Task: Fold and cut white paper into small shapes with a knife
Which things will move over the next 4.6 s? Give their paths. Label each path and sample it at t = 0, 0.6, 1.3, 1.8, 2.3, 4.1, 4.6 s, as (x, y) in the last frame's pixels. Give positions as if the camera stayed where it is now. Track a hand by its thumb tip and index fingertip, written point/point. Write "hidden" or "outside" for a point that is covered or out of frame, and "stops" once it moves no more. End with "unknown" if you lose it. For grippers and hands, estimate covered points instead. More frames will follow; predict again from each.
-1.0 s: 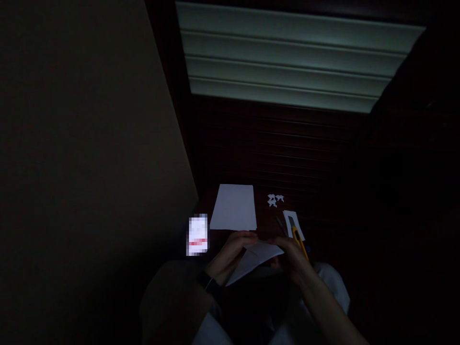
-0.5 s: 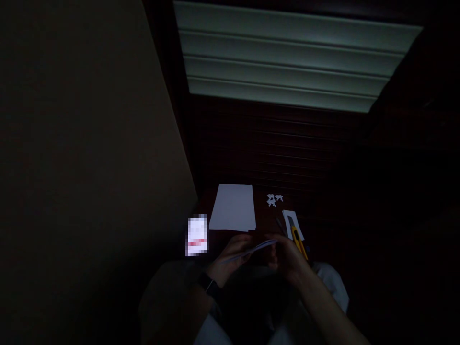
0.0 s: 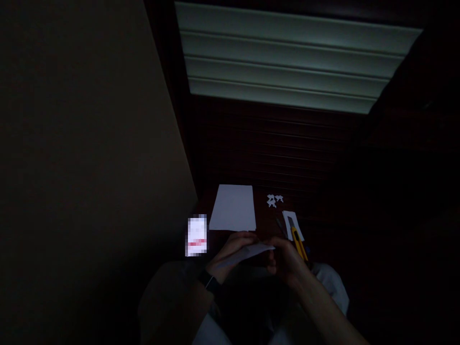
folded white paper: (249, 252) (243, 241) (248, 233) (249, 244) (246, 238) (245, 239) (244, 235)
right hand: (267, 242)/(267, 248) (261, 242)/(261, 245) (262, 251)/(267, 264) (260, 227)/(260, 231) (261, 234)/(260, 234) (261, 239)/(256, 234) (273, 233)/(268, 225)

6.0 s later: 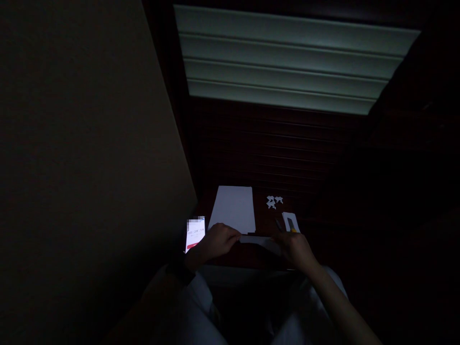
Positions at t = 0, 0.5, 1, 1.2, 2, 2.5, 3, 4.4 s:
folded white paper: (253, 241) (260, 247) (259, 243) (250, 234) (256, 250) (246, 230) stops
yellow utility knife: (294, 231) (294, 231) (294, 231) (294, 231) (294, 231) (294, 235) (295, 233) (264, 233)
left hand: (238, 237)/(239, 243) (253, 241)/(254, 246) unknown
right hand: (280, 242)/(271, 241) (272, 242)/(269, 245) (278, 241)/(272, 240) (283, 235)/(280, 235) (265, 232)/(265, 238) (292, 230)/(292, 229) (295, 243)/(299, 238) (269, 255)/(267, 243)

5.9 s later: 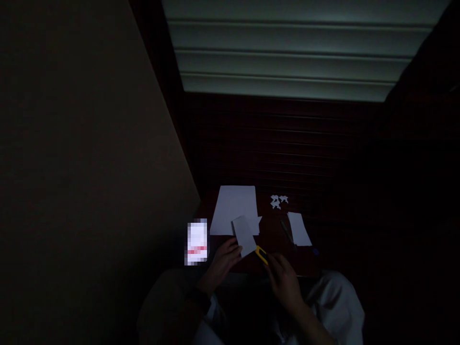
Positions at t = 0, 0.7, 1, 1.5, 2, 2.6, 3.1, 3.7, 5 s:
folded white paper: (245, 234) (248, 233) (250, 233) (248, 242) (254, 250) (254, 249) (255, 249) hidden (254, 249)
yellow utility knife: (263, 256) (270, 263) (273, 262) (277, 264) (275, 263) (275, 260) (272, 260) (272, 261) (276, 260)
left hand: (240, 248)/(240, 239) (253, 248)/(250, 248) (257, 249)/(253, 249) (262, 260)/(260, 261) (260, 249)/(265, 238) (259, 245)/(264, 233) (259, 246)/(263, 233) unknown
right hand: (270, 267)/(266, 254) (280, 274)/(274, 263) (282, 272)/(277, 262) (287, 273)/(282, 262) (287, 269)/(279, 261) (288, 267)/(279, 257) (278, 266)/(273, 254) (280, 266)/(272, 256) (282, 265)/(277, 256)

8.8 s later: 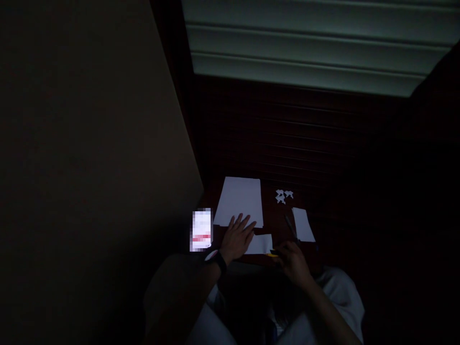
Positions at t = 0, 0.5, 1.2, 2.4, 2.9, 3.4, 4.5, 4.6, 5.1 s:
yellow utility knife: (275, 253) (274, 257) (274, 259) (271, 257) (270, 256) (272, 257) (266, 255) stops
left hand: (254, 233)/(257, 222) (254, 234)/(258, 222) (254, 234)/(257, 222) (253, 233)/(257, 222) (257, 235)/(260, 229) (263, 232)/(264, 231) (253, 240)/(257, 227) stops
right hand: (277, 258)/(273, 249) (278, 260)/(273, 252) (282, 265)/(276, 257) (276, 262)/(273, 253) (275, 260)/(271, 251) (275, 259)/(272, 253) (268, 259)/(267, 256) (268, 259)/(267, 257) (270, 260)/(267, 260)

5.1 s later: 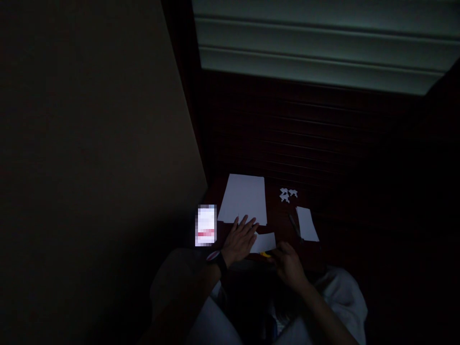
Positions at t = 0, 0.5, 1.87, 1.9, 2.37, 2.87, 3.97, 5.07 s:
folded white paper: (259, 241) (258, 242) (247, 228) (247, 228) (260, 236) (263, 238) (254, 239) (252, 242)
yellow utility knife: (267, 254) (268, 256) (298, 253) (296, 253) (293, 230) (291, 225) (275, 247) (274, 253)
left hand: (257, 237)/(261, 224) (256, 237)/(260, 224) (234, 227)/(237, 221) (236, 227)/(239, 222) (245, 241)/(242, 238) (260, 235)/(259, 238) (257, 230)/(260, 220) (245, 228)/(250, 221)
right hand: (272, 257)/(270, 257) (275, 261)/(270, 258) (294, 243)/(289, 244) (291, 243)/(288, 245) (280, 233)/(287, 233) (291, 228)/(289, 228) (279, 254)/(274, 243) (276, 258)/(272, 247)

